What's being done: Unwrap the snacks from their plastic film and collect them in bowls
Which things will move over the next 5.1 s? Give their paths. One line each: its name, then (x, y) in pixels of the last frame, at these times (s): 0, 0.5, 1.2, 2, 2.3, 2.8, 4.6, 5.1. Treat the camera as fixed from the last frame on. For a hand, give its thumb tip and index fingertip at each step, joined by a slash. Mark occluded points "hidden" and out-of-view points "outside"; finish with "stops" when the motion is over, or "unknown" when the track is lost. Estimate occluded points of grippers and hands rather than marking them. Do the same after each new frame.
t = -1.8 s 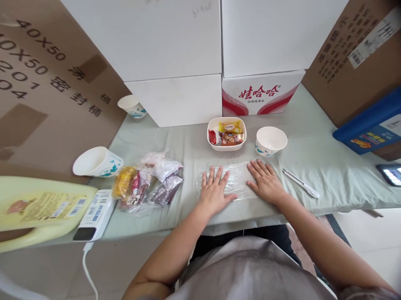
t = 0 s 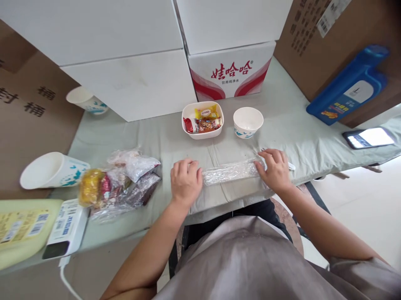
clear plastic film: (230, 172) (230, 179) (223, 169) (221, 167) (222, 166) (225, 171) hidden hidden
left hand: (202, 170)/(201, 164) (224, 192)/(221, 180) (224, 194)/(235, 189) (224, 172)/(224, 172) (217, 167)/(217, 162) (223, 175)/(225, 163) (217, 167)/(218, 163) (150, 168)/(146, 158)
right hand: (252, 163)/(255, 154) (263, 189)/(259, 176) (226, 156)/(220, 150) (216, 152)/(215, 150) (226, 159)/(225, 153) (229, 189)/(224, 190) unknown

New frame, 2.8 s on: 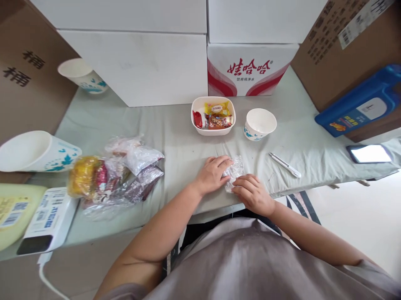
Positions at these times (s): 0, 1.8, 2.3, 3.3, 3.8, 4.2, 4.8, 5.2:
clear plastic film: (145, 157) (145, 157) (150, 155) (228, 162) (224, 163) (232, 159) (234, 167) (243, 163)
white chocolate-cake snack packet: (146, 158) (146, 158) (150, 156) (227, 163) (224, 163) (231, 159) (231, 164) (233, 148)
white utility knife: (285, 165) (285, 165) (285, 165) (261, 161) (283, 167) stops
left hand: (231, 175)/(234, 163) (224, 166)/(225, 163) (154, 160)/(150, 149) (223, 169)/(221, 153) (215, 165)/(214, 165) (203, 166)/(204, 152) (238, 188)/(235, 184) (229, 155)/(233, 141)

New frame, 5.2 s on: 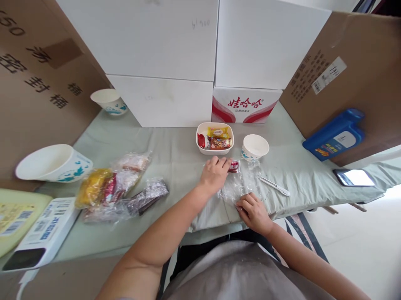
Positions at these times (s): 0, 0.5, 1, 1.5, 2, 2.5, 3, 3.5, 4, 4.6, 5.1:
clear plastic film: (240, 182) (229, 178) (225, 188) (216, 198) (217, 192) (216, 194) (215, 194) (225, 191) (212, 195) (223, 198) (224, 189)
white chocolate-cake snack packet: (231, 167) (219, 135) stops
left hand: (228, 174)/(231, 161) (218, 140)/(218, 126) (219, 223)/(221, 208) (188, 217)/(190, 219) (195, 197)/(192, 203) (191, 186)/(190, 184) (188, 184)/(186, 184) (227, 207)/(228, 186) (204, 210)/(200, 187) (189, 219)/(194, 219) (195, 183)/(195, 182)
right hand: (239, 207)/(236, 207) (239, 207)/(236, 206) (241, 221)/(236, 212) (252, 216)/(246, 212) (246, 203)/(241, 199) (240, 189)/(240, 185) (240, 181)/(242, 182) (254, 175)/(255, 175) (230, 200)/(227, 182) (258, 214)/(254, 214) (252, 184)/(251, 184)

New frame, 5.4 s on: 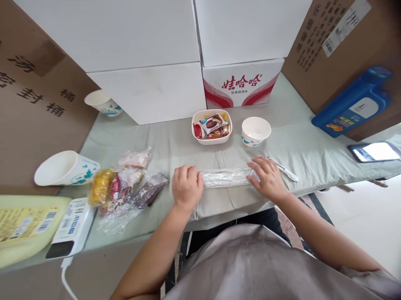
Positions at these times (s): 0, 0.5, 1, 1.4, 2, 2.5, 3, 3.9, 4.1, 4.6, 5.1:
clear plastic film: (226, 178) (228, 185) (212, 184) (205, 189) (209, 186) (210, 180) (210, 178) (220, 188) (217, 185) stops
left hand: (202, 173)/(201, 171) (206, 180)/(205, 171) (226, 206)/(230, 200) (212, 207)/(219, 206) (206, 190)/(205, 194) (204, 196)/(206, 191) (213, 203)/(215, 201) (213, 193)/(221, 190) (207, 191)/(216, 175) (214, 190)/(215, 190) (215, 189)/(216, 182)
right hand: (246, 178)/(246, 166) (259, 206)/(252, 192) (245, 203)/(235, 205) (199, 181)/(192, 176) (208, 170)/(207, 166) (223, 198)/(215, 191) (222, 197)/(214, 188) (223, 205)/(217, 205) (222, 182)/(217, 179) (220, 176)/(220, 174) (222, 177)/(219, 177)

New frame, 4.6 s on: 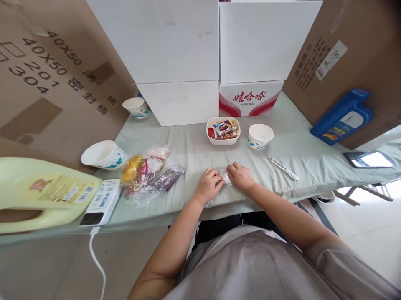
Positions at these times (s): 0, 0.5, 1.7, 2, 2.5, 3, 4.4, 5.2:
clear plastic film: (224, 176) (225, 178) (237, 160) hidden hidden hidden hidden hidden
clear plastic film: (160, 182) (160, 182) (160, 182) (160, 182) (160, 182) (164, 180) (223, 170) (225, 170)
dark brown snack packet: (169, 178) (169, 178) (169, 178) (169, 178) (169, 178) (169, 178) (220, 170) (224, 172)
white utility knife: (283, 168) (283, 168) (283, 168) (283, 168) (283, 168) (283, 168) (229, 170) (275, 164)
left hand: (223, 181)/(223, 182) (223, 182)/(224, 176) (215, 179)/(219, 174) (218, 179)/(221, 177) (203, 190)/(207, 185) (155, 184)/(151, 184) (225, 176)/(224, 171) (229, 175)/(218, 160)
right hand: (228, 171)/(228, 170) (230, 172)/(227, 172) (241, 162)/(237, 163) (257, 139)/(255, 140) (258, 135)/(258, 135) (270, 172)/(268, 171) (243, 174)/(231, 169) (248, 164)/(245, 156)

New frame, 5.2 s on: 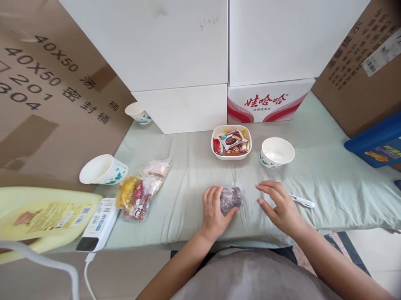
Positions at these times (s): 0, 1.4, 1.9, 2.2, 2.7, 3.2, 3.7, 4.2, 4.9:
clear plastic film: (231, 197) (219, 211) (222, 212) (218, 214) (221, 214) (222, 212) (223, 206) (228, 214) (227, 222)
dark brown snack packet: (229, 197) (224, 199) (229, 204) (215, 175) (218, 131) stops
left hand: (235, 205)/(222, 187) (229, 218)/(237, 214) (224, 213)/(227, 194) (217, 184)/(215, 167) (223, 134)/(217, 134) (231, 119)/(222, 124) (220, 188)/(218, 180) (225, 208)/(227, 190) (227, 206)/(228, 189)
right hand: (260, 199)/(256, 187) (246, 205)/(236, 196) (245, 198)/(236, 189) (244, 198)/(235, 190) (244, 197)/(236, 191) (244, 197)/(236, 191) (243, 197)/(238, 183) (240, 193)/(239, 186) (234, 195)/(234, 181)

